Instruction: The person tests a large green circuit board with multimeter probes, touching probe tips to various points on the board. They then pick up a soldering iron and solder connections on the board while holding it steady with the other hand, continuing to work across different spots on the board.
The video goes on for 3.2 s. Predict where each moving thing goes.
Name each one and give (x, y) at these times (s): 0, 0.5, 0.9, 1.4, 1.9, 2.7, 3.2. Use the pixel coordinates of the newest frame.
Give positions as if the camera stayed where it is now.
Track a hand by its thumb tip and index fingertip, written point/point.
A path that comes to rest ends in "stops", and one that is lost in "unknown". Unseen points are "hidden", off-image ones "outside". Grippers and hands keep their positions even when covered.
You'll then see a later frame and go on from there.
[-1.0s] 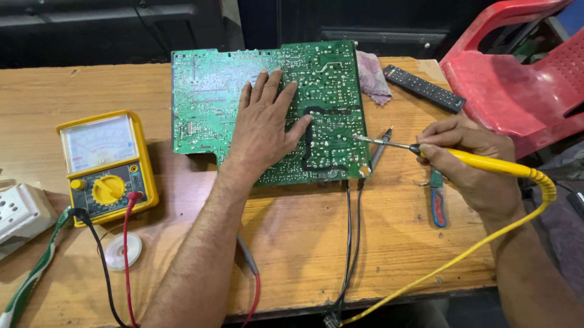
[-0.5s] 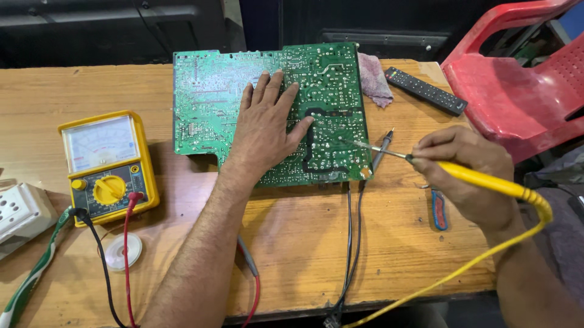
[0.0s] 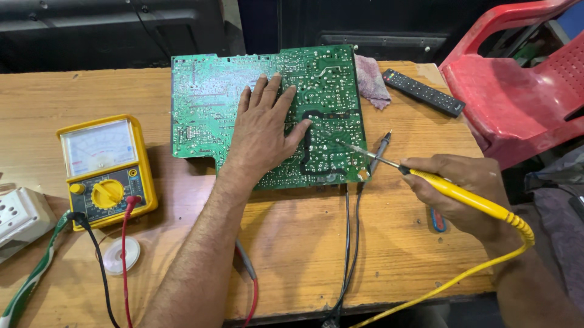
yellow soldering iron: (429, 179) (433, 178) (464, 136) (512, 39) (455, 87) (434, 94) (427, 95)
right hand: (410, 178)/(409, 162) (414, 177)/(409, 164) (450, 144)/(450, 126) (543, 24)/(499, 42) (475, 58)/(446, 81) (445, 71)/(422, 88) (437, 77)/(415, 92)

